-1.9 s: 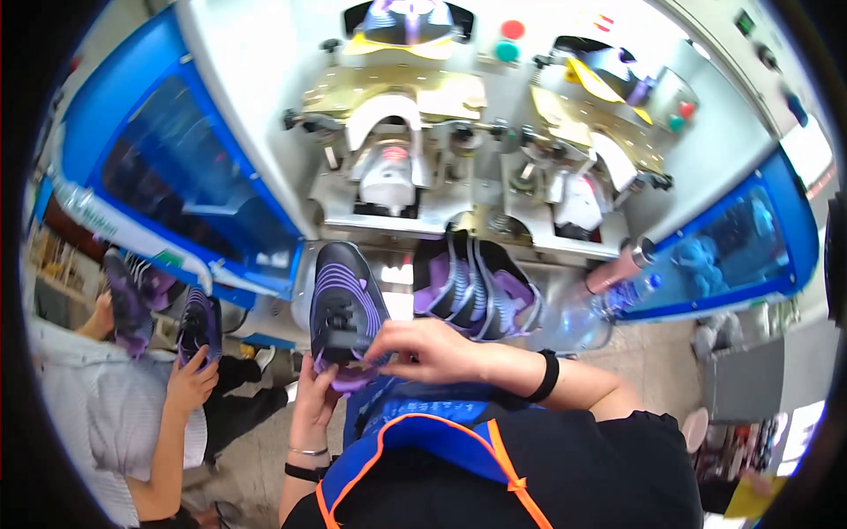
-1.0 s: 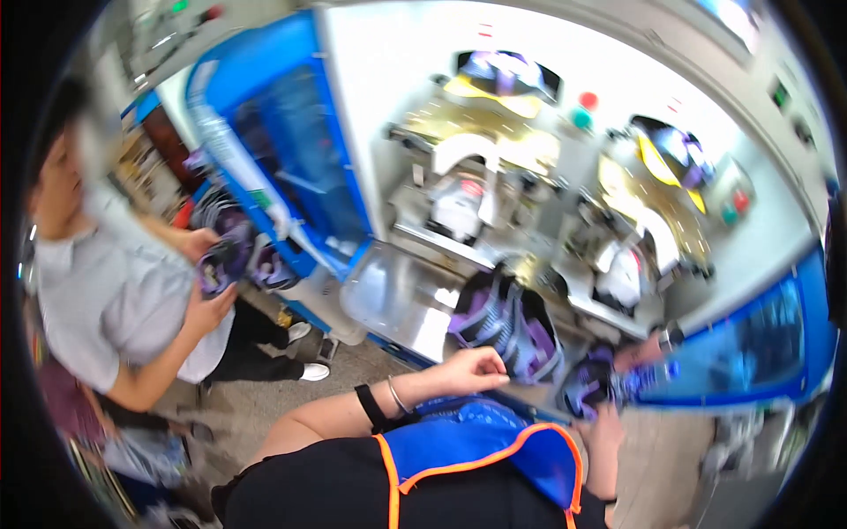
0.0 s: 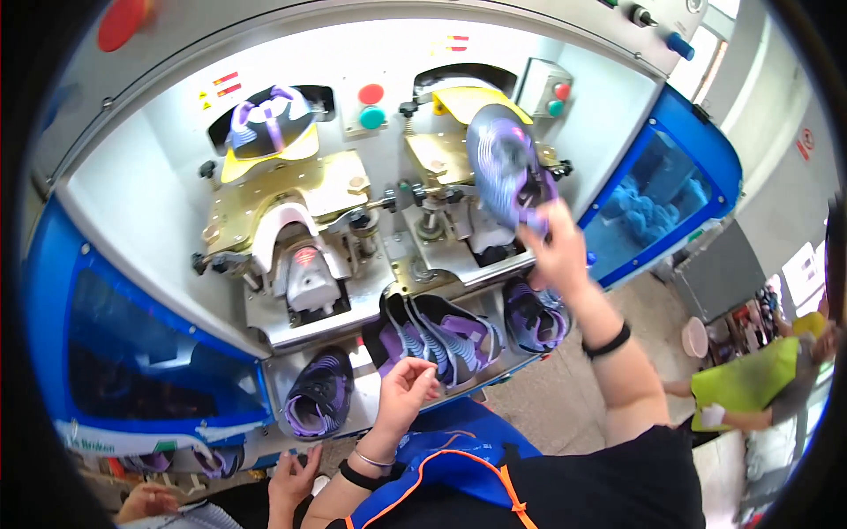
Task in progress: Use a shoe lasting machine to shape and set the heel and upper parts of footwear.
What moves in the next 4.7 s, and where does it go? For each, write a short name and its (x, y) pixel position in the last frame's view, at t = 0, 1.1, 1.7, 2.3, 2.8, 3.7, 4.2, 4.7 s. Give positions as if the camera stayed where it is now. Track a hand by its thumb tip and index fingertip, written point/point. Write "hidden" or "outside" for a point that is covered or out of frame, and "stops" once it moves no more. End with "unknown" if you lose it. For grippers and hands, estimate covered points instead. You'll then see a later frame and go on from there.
black and purple shoe upper: (510, 169) (501, 234) (497, 233) (498, 233) (494, 235) (503, 245) stops
black and purple shoe upper: (384, 337) (384, 337) (384, 337) (384, 337) (384, 337) (384, 342) (398, 368) (451, 284)
left hand: (431, 370)/(433, 367) (495, 272)/(503, 274) (496, 268)/(507, 270) (496, 270)/(509, 274) (495, 277)/(500, 283) (401, 357)/(376, 353) (431, 413)/(422, 382) (484, 384)/(480, 341)
right hand: (522, 230)/(536, 217) (523, 261)/(526, 223) (503, 255)/(495, 232) (505, 256)/(497, 236) (499, 263)/(498, 242) (506, 343)/(507, 336) (480, 407)/(474, 367) (509, 352)/(526, 323)

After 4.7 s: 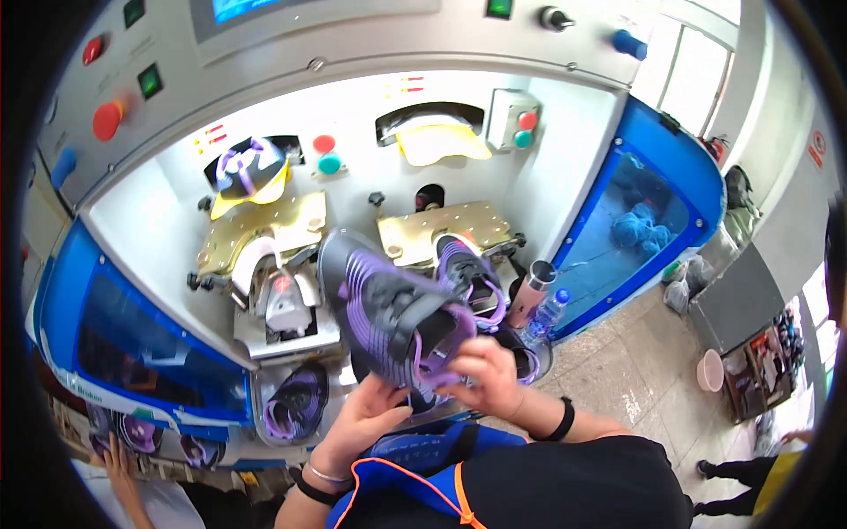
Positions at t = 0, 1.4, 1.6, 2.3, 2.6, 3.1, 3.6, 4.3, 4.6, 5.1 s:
black and purple shoe upper: (394, 317) (444, 123) stops
black and purple shoe upper: (296, 402) (296, 402) (296, 402) (296, 402) (296, 402) (302, 404) (289, 409) (344, 425) (329, 448) (320, 461)
left hand: (412, 413)/(413, 373) (410, 362)/(423, 355) (437, 359)/(450, 354) (401, 351)/(405, 355) (286, 401)/(289, 403) (311, 441)/(295, 434) (310, 442)/(289, 442) (335, 477)/(318, 465) (334, 486)/(314, 483) (309, 497)/(294, 488)
right hand: (439, 386)/(451, 360) (457, 369)/(456, 367) (469, 395)/(472, 397) (474, 396)/(472, 391) (441, 393)/(435, 389) (383, 452)/(378, 447) (445, 386)/(442, 383) (356, 410)/(351, 404) (331, 436)/(339, 432) (331, 467)/(326, 461)

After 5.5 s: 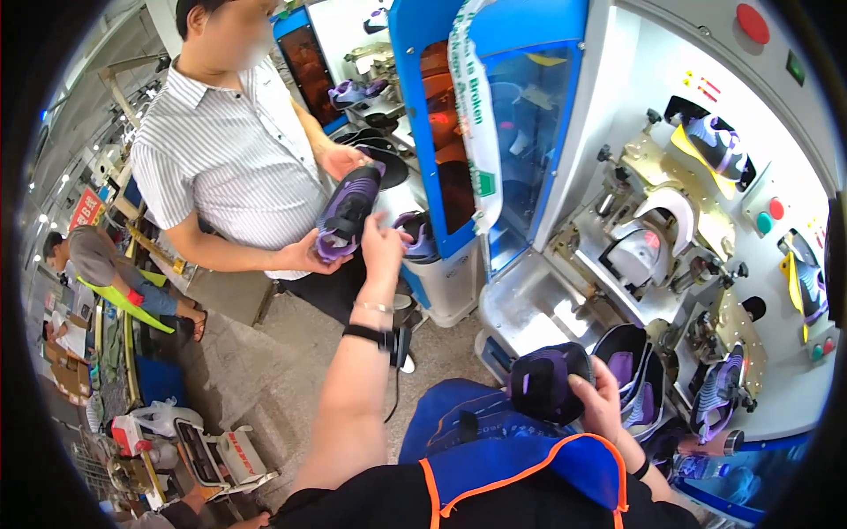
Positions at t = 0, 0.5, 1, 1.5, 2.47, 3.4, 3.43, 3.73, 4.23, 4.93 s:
black and purple shoe upper: (551, 384) (623, 394) (611, 343) (632, 378) (605, 356) (541, 298) (540, 297) (559, 269) stops
black and purple shoe upper: (716, 144) (716, 144) (716, 144) (716, 144) (716, 144) (716, 144) (718, 141) (709, 139) (630, 280) (637, 259)
left hand: (399, 239)/(389, 218) (568, 391)/(588, 352) (545, 352)/(554, 316) (548, 378)/(536, 329) (537, 391)/(553, 394) (496, 306)/(485, 299) (494, 303)/(481, 293) (524, 306)/(526, 300) (586, 312)/(598, 317) (604, 272)/(613, 287)
right hand: (572, 380)/(567, 363) (675, 383)/(660, 357) (677, 390)/(659, 355) (655, 382)/(649, 357) (620, 332)/(631, 301) (713, 195)/(725, 175) (715, 179)/(731, 159) (711, 153)/(735, 147) (594, 339)/(620, 336) (612, 279)/(639, 252)

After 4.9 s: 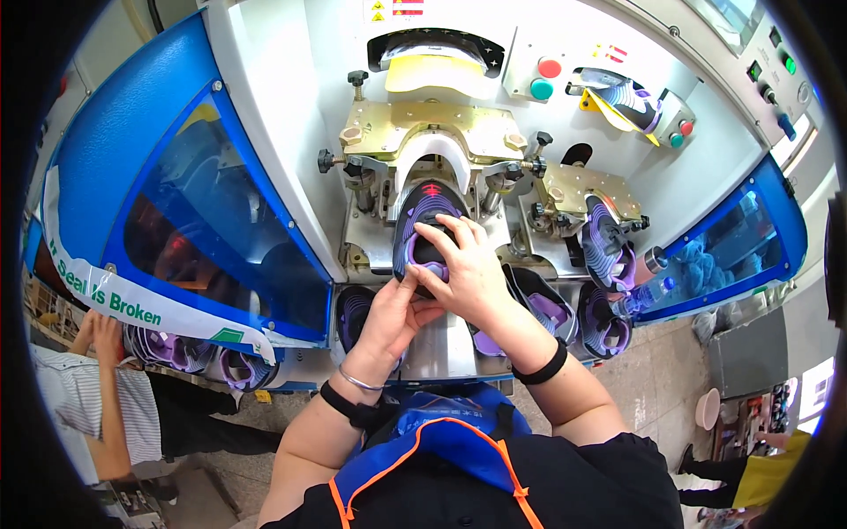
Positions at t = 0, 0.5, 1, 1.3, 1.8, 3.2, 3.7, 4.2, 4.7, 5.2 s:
black and purple shoe upper: (353, 315) (353, 315) (353, 315) (353, 315) (353, 315) (406, 354) (407, 213) (430, 53) (431, 57) (439, 54)
left hand: (407, 268)/(428, 269) (400, 260)/(420, 267) (402, 260)/(421, 268) (402, 264)/(420, 270) (402, 283)/(419, 282) (370, 332)/(357, 301) (325, 341)/(333, 326) (324, 344)/(336, 334) (329, 342)/(339, 334) (359, 328)/(371, 324)
right hand: (419, 270)/(424, 226) (411, 260)/(418, 221) (411, 260)/(417, 222) (411, 265)/(416, 224) (408, 289)/(412, 243) (467, 389)/(461, 381) (479, 305)/(484, 288) (431, 68)/(448, 52) (436, 59)/(449, 44) (487, 102)/(537, 82)

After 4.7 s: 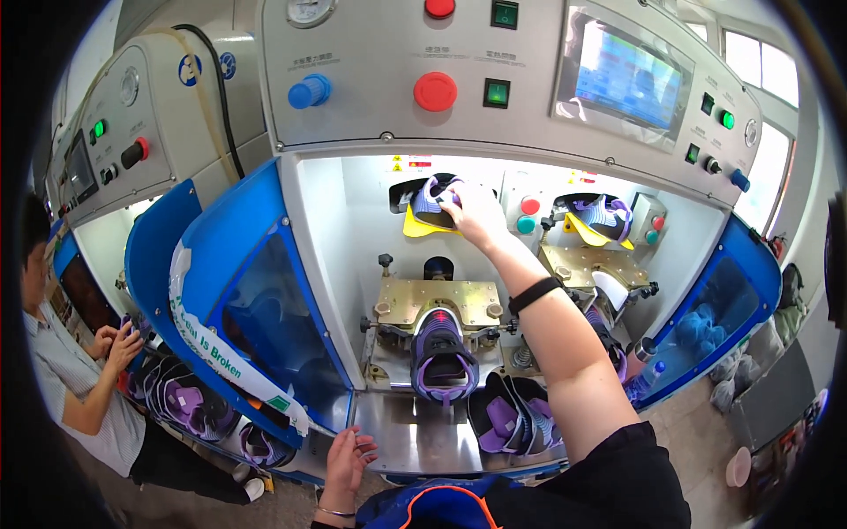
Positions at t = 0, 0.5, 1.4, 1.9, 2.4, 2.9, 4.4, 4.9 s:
black and purple shoe upper: (607, 341) (607, 341) (645, 396) (604, 408) (605, 408) (628, 405) stops
black and purple shoe upper: (600, 214) (600, 214) (600, 214) (600, 214) (600, 214) (596, 213) (579, 337) (578, 335)
left hand: (348, 434)/(357, 428) (376, 424)/(386, 422) (566, 447)/(575, 430) (544, 446)/(561, 428) (514, 442)/(532, 422) (547, 442)/(554, 420) (583, 355)/(587, 365) (579, 355)/(577, 367)
right hand: (441, 204)/(451, 189) (482, 237)/(521, 214) (655, 427)/(661, 422) (597, 441)/(602, 433) (587, 447)/(601, 430) (627, 236)/(634, 226) (597, 352)/(604, 325) (592, 350)/(599, 327)

